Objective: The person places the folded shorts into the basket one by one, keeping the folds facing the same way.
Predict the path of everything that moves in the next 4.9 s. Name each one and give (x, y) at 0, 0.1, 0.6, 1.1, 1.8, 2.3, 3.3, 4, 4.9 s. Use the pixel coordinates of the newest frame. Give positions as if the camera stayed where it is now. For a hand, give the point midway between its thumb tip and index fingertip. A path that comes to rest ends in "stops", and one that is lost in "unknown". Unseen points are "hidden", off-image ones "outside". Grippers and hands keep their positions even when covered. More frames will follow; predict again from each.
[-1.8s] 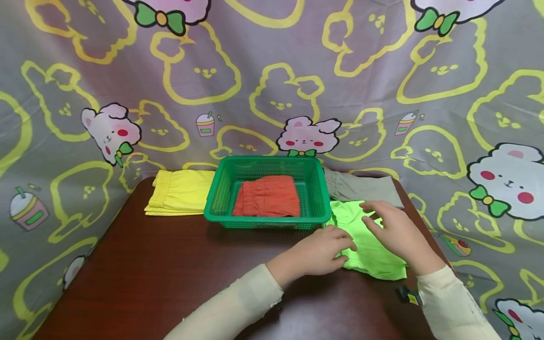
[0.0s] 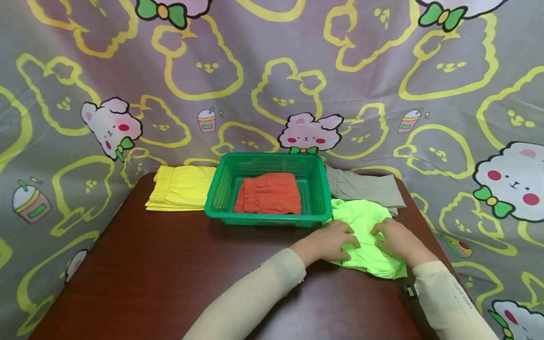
neon green folded shorts: (366, 235) (366, 236) (363, 239) (361, 244) (359, 250) (356, 253) (342, 260) (334, 264) (321, 265)
left hand: (354, 254) (354, 254) (353, 259) (353, 266) (352, 274) (350, 277) (333, 284) (322, 287) (309, 290)
right hand: (374, 242) (374, 242) (373, 246) (373, 250) (371, 256) (369, 258) (356, 264) (346, 267) (337, 270)

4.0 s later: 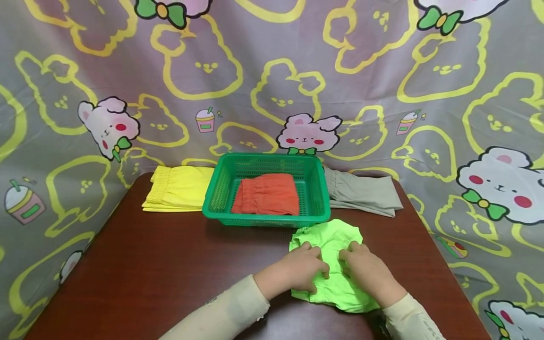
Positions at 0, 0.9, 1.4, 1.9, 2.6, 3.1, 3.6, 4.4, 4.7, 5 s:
neon green folded shorts: (333, 264) (321, 266) (312, 267) (302, 267) (290, 267) (287, 267) stops
left hand: (321, 288) (308, 291) (298, 292) (288, 292) (276, 290) (273, 290) (268, 291) (267, 290) (267, 283) (270, 274)
right hand: (345, 268) (336, 271) (327, 272) (318, 271) (308, 271) (305, 270) (301, 270) (297, 269) (298, 267) (302, 263)

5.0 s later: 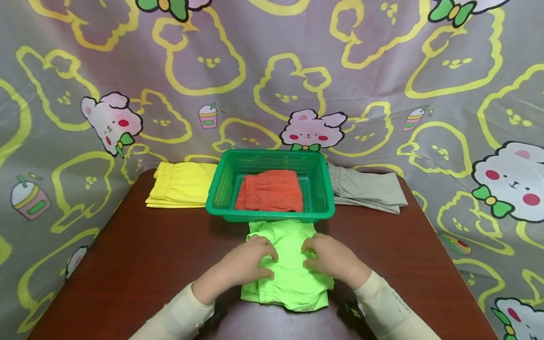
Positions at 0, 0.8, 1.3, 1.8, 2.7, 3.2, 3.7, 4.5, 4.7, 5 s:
left hand: (274, 271) (258, 254) (255, 243) (257, 245) (256, 241) (255, 240) (265, 246) (262, 241) stops
right hand: (306, 261) (318, 259) (316, 262) (316, 264) (309, 257) (307, 257) (304, 256) (303, 249) stops

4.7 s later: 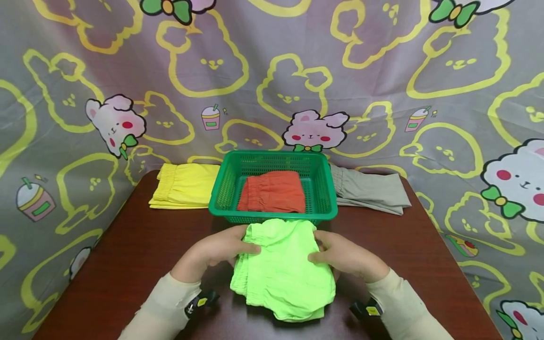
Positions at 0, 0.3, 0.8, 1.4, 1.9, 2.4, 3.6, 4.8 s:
neon green folded shorts: (283, 268) (282, 268) (281, 265) (279, 256) (277, 241) (276, 224) (277, 189) (275, 169)
left hand: (264, 242) (263, 242) (259, 237) (255, 228) (250, 217) (249, 203) (249, 169) (246, 153)
right hand: (305, 249) (307, 249) (308, 247) (310, 241) (308, 227) (308, 212) (309, 180) (301, 162)

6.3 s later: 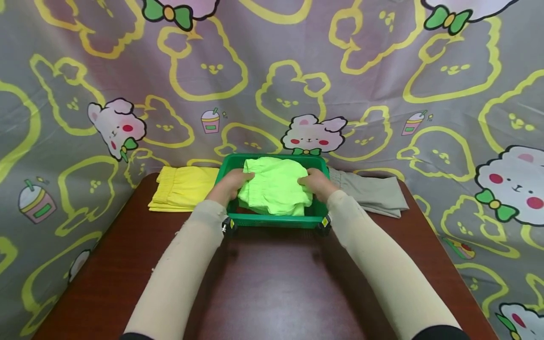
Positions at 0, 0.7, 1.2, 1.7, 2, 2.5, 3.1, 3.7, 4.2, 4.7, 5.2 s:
left hand: (248, 172) (248, 173) (246, 177) (246, 183) (246, 185) (246, 189) (245, 192) (246, 191) (255, 181) (268, 188) (285, 199)
right hand: (300, 177) (301, 181) (301, 185) (300, 187) (301, 188) (301, 191) (303, 187) (302, 182) (302, 181) (294, 190) (299, 193)

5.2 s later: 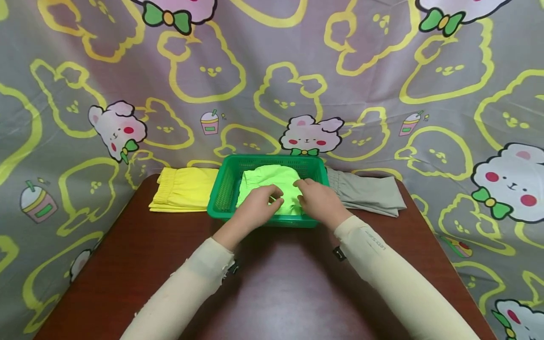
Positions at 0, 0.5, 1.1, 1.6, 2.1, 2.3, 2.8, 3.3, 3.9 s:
left hand: (283, 198) (299, 211) (320, 236) (335, 247) (344, 258) (348, 256) (351, 257) (354, 260) (359, 262)
right hand: (297, 192) (302, 193) (320, 190) (332, 186) (346, 189) (353, 190) (361, 193) (359, 202) (362, 209)

